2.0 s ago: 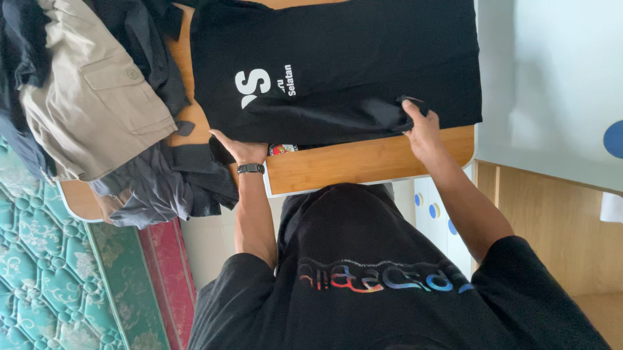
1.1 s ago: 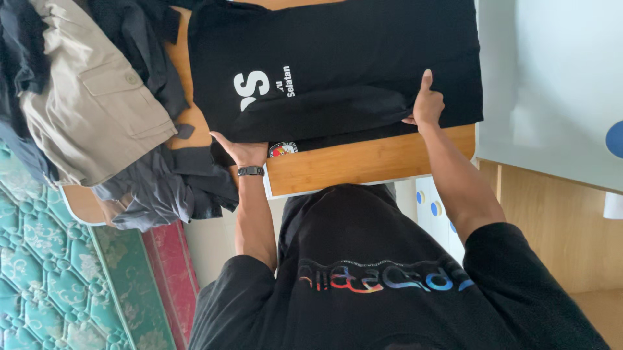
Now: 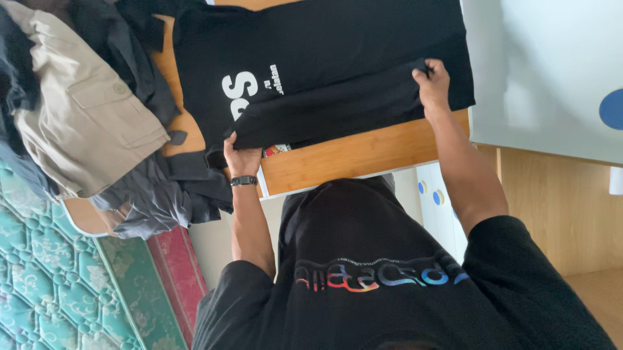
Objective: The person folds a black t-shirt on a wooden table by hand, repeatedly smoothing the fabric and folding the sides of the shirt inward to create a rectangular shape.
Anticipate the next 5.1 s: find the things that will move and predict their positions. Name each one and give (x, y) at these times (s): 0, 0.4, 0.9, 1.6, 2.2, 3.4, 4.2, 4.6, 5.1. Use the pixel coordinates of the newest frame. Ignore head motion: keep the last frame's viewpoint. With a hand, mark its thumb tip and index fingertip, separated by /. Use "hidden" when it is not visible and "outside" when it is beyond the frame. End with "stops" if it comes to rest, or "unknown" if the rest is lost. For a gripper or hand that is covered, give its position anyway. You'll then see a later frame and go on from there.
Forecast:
left hand: (233, 135)/(242, 125) (232, 138)/(240, 128) (236, 143)/(247, 135) (206, 141)/(230, 127) (219, 135)/(234, 129) (221, 145)/(235, 143) (293, 133)/(281, 103) stops
right hand: (414, 72)/(421, 65) (415, 65)/(430, 60) (423, 84)/(435, 74) (421, 88)/(435, 75) (293, 96)/(299, 94) (283, 77)/(287, 63) (395, 87)/(415, 64) (414, 71)/(417, 65) (419, 65)/(422, 57)

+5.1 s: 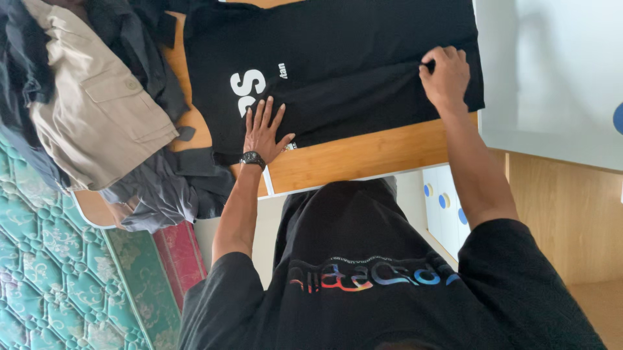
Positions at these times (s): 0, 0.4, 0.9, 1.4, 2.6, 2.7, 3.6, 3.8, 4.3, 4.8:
left hand: (295, 134)/(284, 104) (291, 129)/(283, 103) (312, 125)/(305, 99) (309, 122)/(306, 100) (312, 128)/(300, 99) (308, 124)/(296, 96) (320, 122)/(294, 83) (331, 129)/(311, 92) (293, 131)/(274, 103) (318, 134)/(309, 105)
right hand: (424, 69)/(428, 60) (374, 100)/(389, 71) (333, 137)/(335, 105) (366, 128)/(368, 124) (383, 105)/(405, 71) (367, 107)/(383, 72) (396, 92)/(421, 61) (359, 112)/(374, 78) (399, 99)/(423, 68) (336, 127)/(341, 96)

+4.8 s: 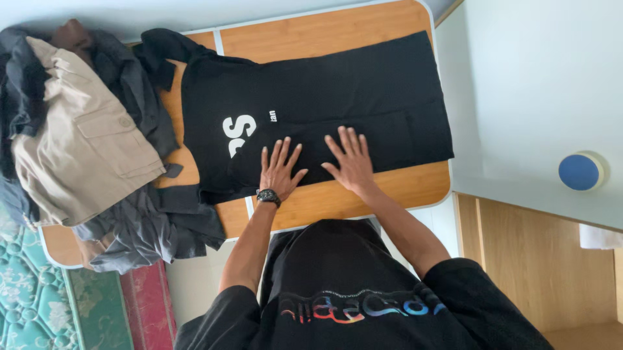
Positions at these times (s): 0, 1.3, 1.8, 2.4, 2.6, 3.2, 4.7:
left hand: (306, 170)/(298, 144) (268, 159)/(257, 138) (314, 164)/(308, 138) (256, 166)/(244, 145) (272, 167)/(257, 144) (300, 164)/(294, 141) (281, 163)/(273, 140)
right hand: (323, 165)/(328, 137) (366, 141)/(378, 116) (315, 162)/(318, 135) (365, 142)/(376, 118) (343, 157)/(354, 128) (364, 129)/(367, 112) (362, 143)/(371, 114)

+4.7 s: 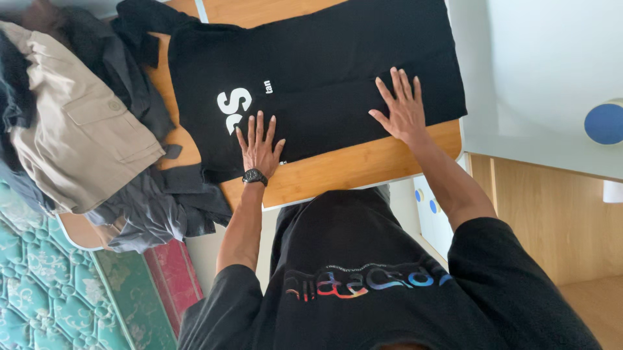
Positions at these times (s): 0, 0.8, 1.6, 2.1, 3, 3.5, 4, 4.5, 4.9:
left hand: (284, 139)/(274, 116) (270, 147)/(252, 125) (237, 173)/(239, 165) (233, 173)/(235, 170) (246, 178)/(244, 172) (258, 131)/(248, 128) (258, 113)/(252, 113) (295, 133)/(283, 107) (302, 138)/(292, 111)
right hand: (368, 112)/(377, 79) (374, 115)/(387, 81) (395, 132)/(387, 129) (409, 120)/(405, 120) (422, 120)/(416, 119) (419, 107)/(430, 109) (400, 78)/(413, 71) (349, 118)/(357, 83) (356, 117)/(366, 80)

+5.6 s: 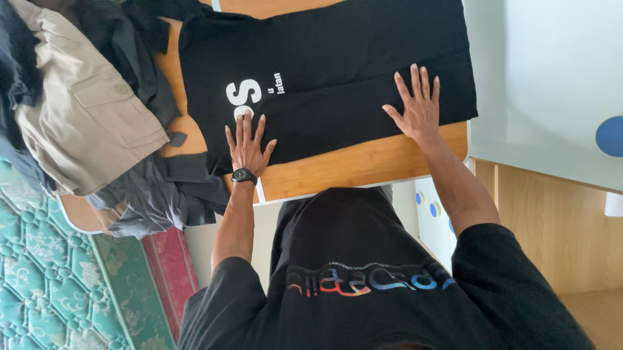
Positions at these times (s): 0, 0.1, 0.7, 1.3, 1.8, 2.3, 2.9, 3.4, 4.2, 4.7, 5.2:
black long-sleeved t-shirt with white lettering: (328, 84) (328, 84) (328, 84) (328, 84) (328, 84) (328, 84) (328, 84) (328, 84) (328, 84) (314, 69) (314, 72)
left hand: (276, 140)/(263, 115) (278, 141)/(263, 115) (279, 153)/(264, 128) (267, 158)/(250, 134) (277, 142)/(264, 119) (304, 141)/(293, 113) (267, 147)/(256, 124) (314, 137)/(305, 111) (256, 132)/(241, 107) (183, 44)/(160, 29) (187, 33)/(166, 22)
right hand: (382, 107)/(395, 75) (380, 107)/(394, 73) (370, 114)/(379, 82) (381, 119)/(399, 86) (370, 118)/(382, 87) (338, 131)/(344, 97) (384, 117)/(397, 87) (333, 134)/(338, 102) (398, 96)/(415, 69) outside outside

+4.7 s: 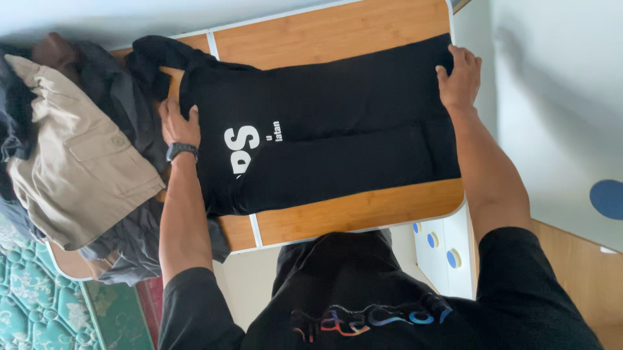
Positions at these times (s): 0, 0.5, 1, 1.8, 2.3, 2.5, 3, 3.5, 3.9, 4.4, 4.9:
black long-sleeved t-shirt with white lettering: (321, 131) (321, 132) (321, 133) (329, 153) (333, 161) (332, 162) (330, 163) (331, 164) (337, 160) (336, 163) (335, 167)
left hand: (195, 107)/(173, 94) (198, 94)/(178, 85) (177, 92)/(177, 83) (182, 122)/(184, 121) (201, 167)/(203, 161) (206, 177)/(206, 170) (221, 172)/(214, 166) (223, 159)/(202, 159) (229, 113)/(214, 117) (226, 166)/(229, 148) (239, 198)/(250, 194)
right hand: (440, 69)/(452, 47) (440, 56)/(438, 41) (452, 47)/(449, 44) (454, 93)/(454, 91) (447, 131)/(444, 127) (447, 136)/(443, 132) (445, 138)/(439, 138) (448, 138)/(443, 127) (400, 143)/(394, 135) (321, 170)/(314, 158) (269, 197)/(246, 178)

